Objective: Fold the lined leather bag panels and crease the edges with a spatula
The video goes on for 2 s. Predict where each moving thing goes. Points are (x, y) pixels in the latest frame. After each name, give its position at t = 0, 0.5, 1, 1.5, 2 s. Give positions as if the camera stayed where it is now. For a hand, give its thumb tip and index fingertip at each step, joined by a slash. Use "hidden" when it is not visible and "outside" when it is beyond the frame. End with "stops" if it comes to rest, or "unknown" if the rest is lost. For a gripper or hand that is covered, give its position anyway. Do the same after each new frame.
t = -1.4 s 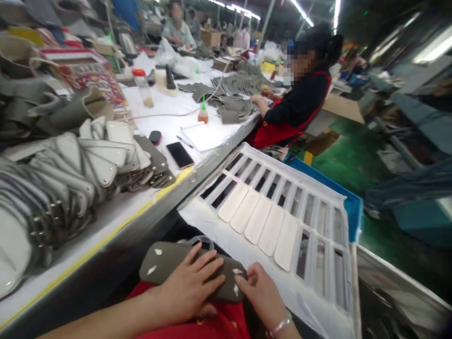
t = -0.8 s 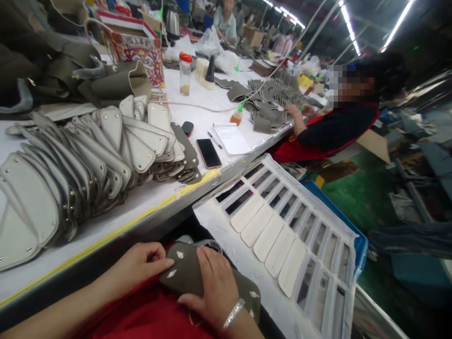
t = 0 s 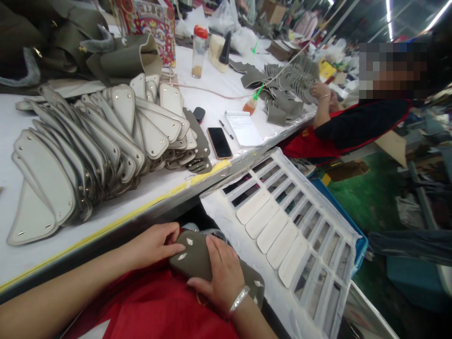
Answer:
olive leather bag with studded base: (214, 266) (215, 268) (212, 271) (218, 277) (216, 277)
left hand: (184, 246)/(171, 245) (182, 249)/(172, 244) (187, 259)/(190, 237) (204, 288)/(220, 256) (213, 273)/(216, 256)
right hand: (189, 283)/(208, 238) (188, 291)/(187, 256) (214, 306)/(229, 257) (215, 304)/(230, 256) (218, 287)/(230, 264)

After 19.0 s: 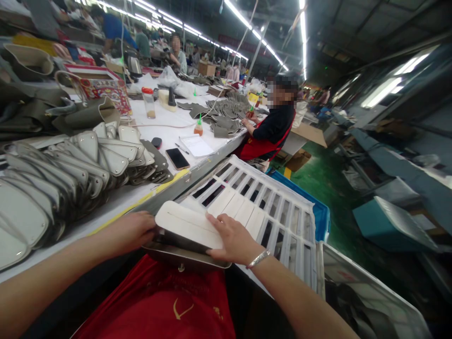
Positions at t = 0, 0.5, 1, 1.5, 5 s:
olive leather bag with open base: (185, 256) (181, 258) (178, 255) (179, 249) (187, 252)
white oblong insert panel: (192, 225) (183, 238) (179, 240) (181, 241) (188, 242)
right hand: (210, 253)/(207, 216) (199, 257)/(194, 229) (195, 263)/(192, 236) (231, 241)/(229, 233) (231, 251)/(228, 264)

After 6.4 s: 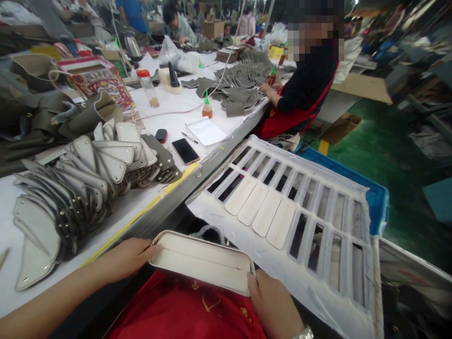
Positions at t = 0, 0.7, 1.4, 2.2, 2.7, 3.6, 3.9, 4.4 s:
olive leather bag with open base: (202, 275) (200, 277) (201, 276) (197, 275) (199, 279) (187, 273) (187, 272) (187, 269)
white oblong insert panel: (202, 261) (200, 262) (201, 261) (197, 260) (200, 263) (188, 261) stops
left hand: (161, 242)/(150, 259) (157, 246)/(151, 258) (156, 245)/(150, 258) (162, 245)/(149, 255) (176, 262)/(167, 263) (211, 290)/(236, 271) stops
right hand: (251, 277)/(252, 284) (253, 271)/(251, 283) (253, 271)/(252, 283) (250, 267)/(248, 282) (253, 276)/(254, 286) (251, 272)/(248, 287) (252, 272)/(253, 283) (245, 272)/(249, 280)

